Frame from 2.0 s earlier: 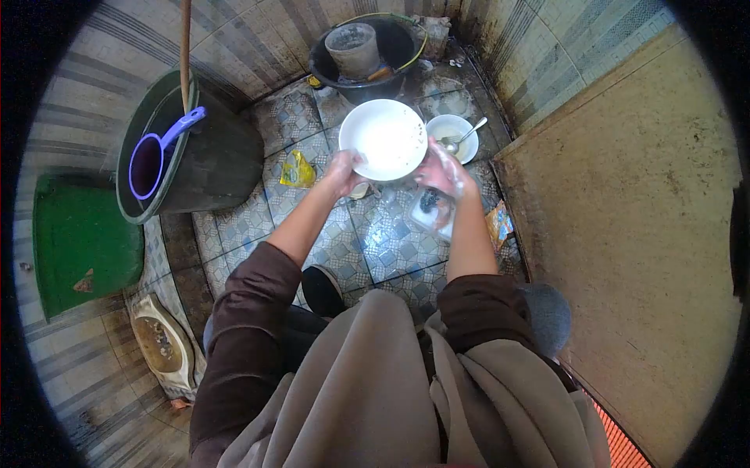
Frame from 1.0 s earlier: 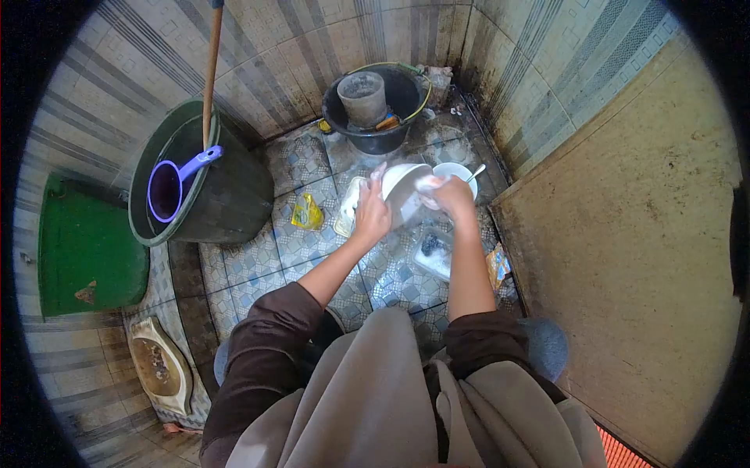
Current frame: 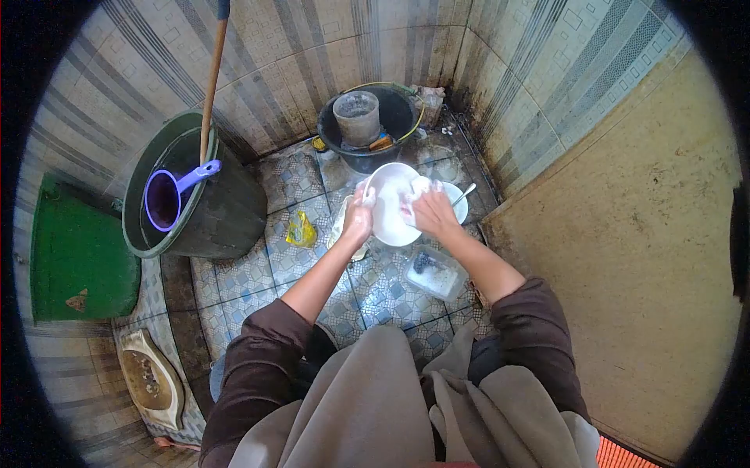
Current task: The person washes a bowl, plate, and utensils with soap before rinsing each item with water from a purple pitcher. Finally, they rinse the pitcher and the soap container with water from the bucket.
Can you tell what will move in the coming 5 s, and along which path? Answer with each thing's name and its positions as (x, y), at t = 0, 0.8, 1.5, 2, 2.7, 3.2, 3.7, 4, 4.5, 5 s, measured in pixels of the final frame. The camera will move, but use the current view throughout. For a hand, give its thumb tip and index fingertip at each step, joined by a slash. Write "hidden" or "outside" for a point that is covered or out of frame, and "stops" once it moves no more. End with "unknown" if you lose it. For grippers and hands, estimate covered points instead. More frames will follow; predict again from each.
white ceramic bowl: (395, 205) (400, 203) (407, 216) (393, 206) (404, 213) (392, 204) (397, 194) (406, 209) (387, 195) (396, 186)
soapy sponge: (418, 190) (415, 217) (408, 194) (393, 222) (386, 200) (402, 194) (379, 198) (400, 178) (397, 200) (370, 183)
left hand: (373, 188)/(372, 181) (375, 186)/(375, 175) (376, 189)/(382, 190) (365, 190)/(366, 181) (372, 188)/(383, 190) (355, 182)/(365, 183) (357, 181)/(365, 177) (366, 181)/(378, 183) (347, 178)/(362, 179) (358, 181)/(356, 172)
right hand: (405, 210)/(409, 201) (412, 219)/(409, 212) (408, 203)/(410, 198) (393, 214)/(396, 211) (394, 217)/(393, 213) (404, 210)/(401, 201) (372, 197)/(376, 188) (403, 199)/(403, 192) (398, 204)/(401, 200) (364, 183)/(363, 183)

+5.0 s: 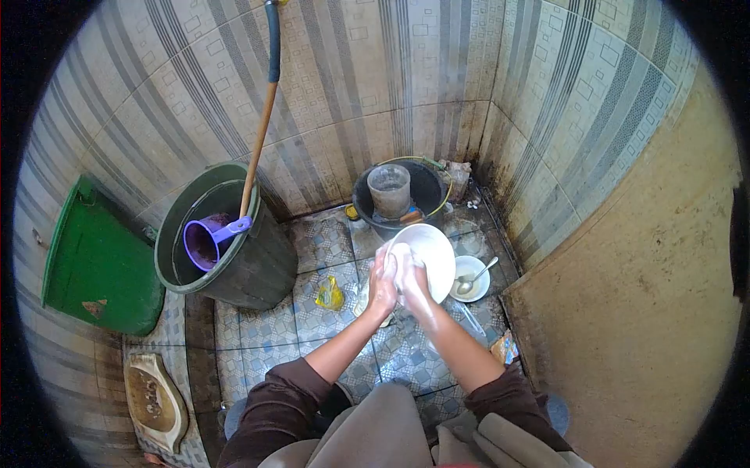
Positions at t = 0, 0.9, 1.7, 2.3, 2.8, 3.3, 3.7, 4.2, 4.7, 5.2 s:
white ceramic bowl: (424, 262) (426, 262) (408, 255) (396, 270) (409, 287) (420, 276) (426, 302) (427, 312) (419, 315) (421, 316)
soapy sponge: (401, 257) (397, 260) (458, 224) (403, 279) (434, 241) (443, 288) (460, 315) (478, 342) (482, 297) (484, 287)
left hand: (391, 256)/(388, 246) (385, 247)/(401, 253) (375, 231)/(400, 232) (368, 251)/(391, 249) (398, 252)/(409, 263) (434, 297)/(425, 287) (427, 327)/(433, 317) (429, 335)/(437, 328) (432, 338)/(435, 327) (454, 280)/(449, 282)
right hand: (395, 257)/(394, 257) (387, 274)/(389, 255) (449, 221)/(449, 217) (390, 282)/(396, 277) (419, 239)/(427, 241) (446, 274)/(437, 274) (464, 338)/(473, 344) (475, 336)/(482, 339) (479, 289)/(485, 291) (476, 282)/(485, 284)

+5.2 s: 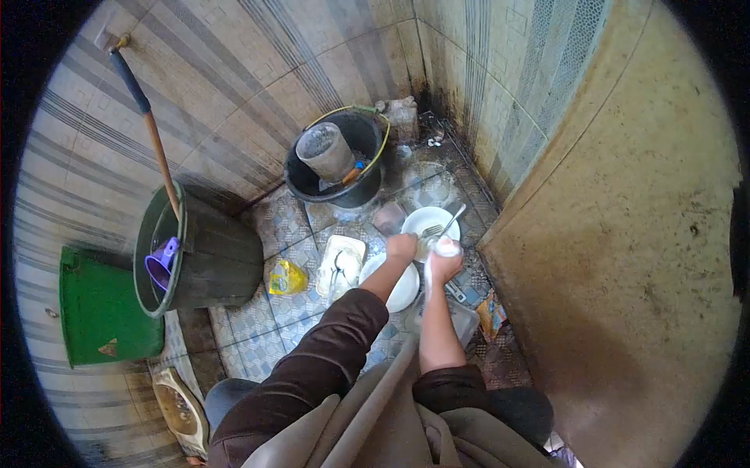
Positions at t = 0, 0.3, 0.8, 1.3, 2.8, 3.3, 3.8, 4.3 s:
soapy sponge: (446, 247) (448, 230) (378, 223) (380, 235) (389, 253) (447, 220) (453, 222) (435, 217)
metal spoon: (424, 235) (405, 225) (354, 261) (397, 201) (338, 268) hidden hidden hidden
left hand: (414, 240)/(410, 242) (394, 243)/(388, 241) (346, 274)/(349, 276) (345, 273)/(345, 284) (333, 281)/(339, 283) (422, 254)/(421, 247) (420, 230)/(419, 225) (382, 233)/(379, 229)
right hand: (434, 242)/(448, 242) (443, 224)/(443, 224) (367, 214)/(372, 217) (396, 205)/(386, 222) (371, 249)/(377, 257) (436, 224)/(439, 220) (451, 216)/(450, 212) (429, 221)/(442, 209)

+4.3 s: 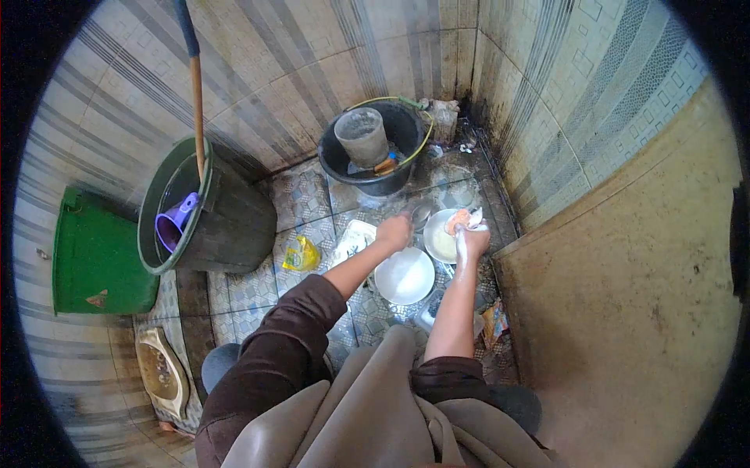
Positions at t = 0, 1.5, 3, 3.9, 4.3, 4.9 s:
soapy sponge: (463, 220) (449, 267) (409, 238) (406, 221) (408, 230) (398, 263)
metal spoon: hidden (405, 245) (415, 210) (397, 239) (390, 249) (401, 229)
left hand: (409, 226)/(406, 222) (402, 256)/(406, 256) (381, 242)/(384, 249) (391, 247)/(395, 240) (381, 258)/(389, 253) (389, 246)/(393, 256)
right hand: (457, 223)/(470, 214) (444, 254)/(448, 258) (413, 217)/(395, 220) (396, 212)/(401, 208) (393, 226)/(398, 218) (386, 243)/(385, 244)

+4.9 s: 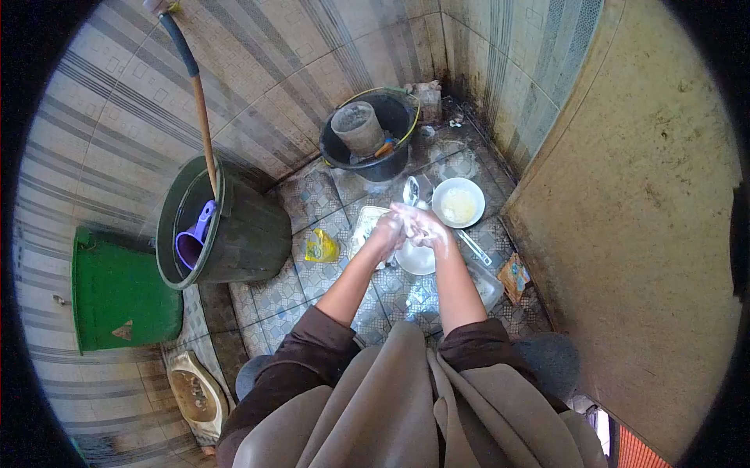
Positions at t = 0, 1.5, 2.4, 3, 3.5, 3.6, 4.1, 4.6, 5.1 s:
white ceramic bowl: (458, 202) (458, 202) (469, 190) (450, 145) (420, 197) (399, 198) (387, 201) (375, 199) (386, 209)
soapy sponge: (414, 226) hidden (483, 247) (477, 204) (406, 186) (389, 206) (388, 199) (390, 219) (413, 188)
metal spoon: (410, 199) (418, 246) stops
left hand: (403, 214)/(408, 223) (416, 253)/(408, 252) (459, 191)/(455, 194) (436, 151)/(430, 133) (400, 191)/(395, 181) (372, 189)/(381, 187) (371, 196)/(371, 189) (367, 193)/(368, 180) (373, 192)/(380, 180)
right hand: (399, 210)/(399, 211) (475, 286)/(480, 287) (468, 239)/(476, 239) (460, 206)/(466, 213) (399, 186)/(402, 186) (383, 208)/(392, 208) (383, 207)/(387, 207) (392, 215)/(393, 199) (417, 207)/(415, 203)

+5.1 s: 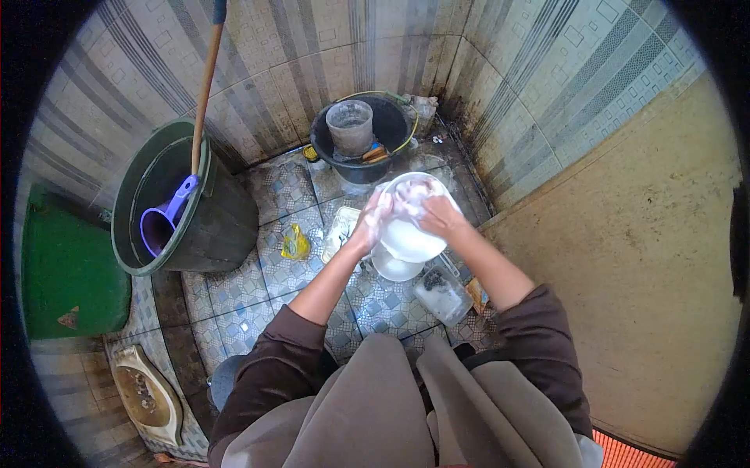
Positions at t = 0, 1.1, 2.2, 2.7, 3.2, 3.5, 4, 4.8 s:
white ceramic bowl: (414, 218) (409, 213) (418, 207) (430, 227) (415, 214) (414, 196) (397, 204) (398, 205)
soapy sponge: (411, 198) (413, 228) (395, 209) (422, 194) (419, 222) (388, 208) (435, 197) (406, 236)
left hand: (389, 197)/(391, 186) (375, 191)/(387, 189) (387, 195)/(390, 183) (393, 195)/(402, 186) (383, 191)/(388, 181) (368, 180)/(387, 179) (346, 192)/(384, 183) (356, 189)/(373, 187)
right hand: (413, 217)/(410, 212) (404, 216)/(410, 214) (400, 211)/(395, 205) (419, 205)/(404, 202) (419, 213)/(421, 212) (387, 220)/(386, 197) (419, 200)/(415, 186) (393, 225)/(397, 220)

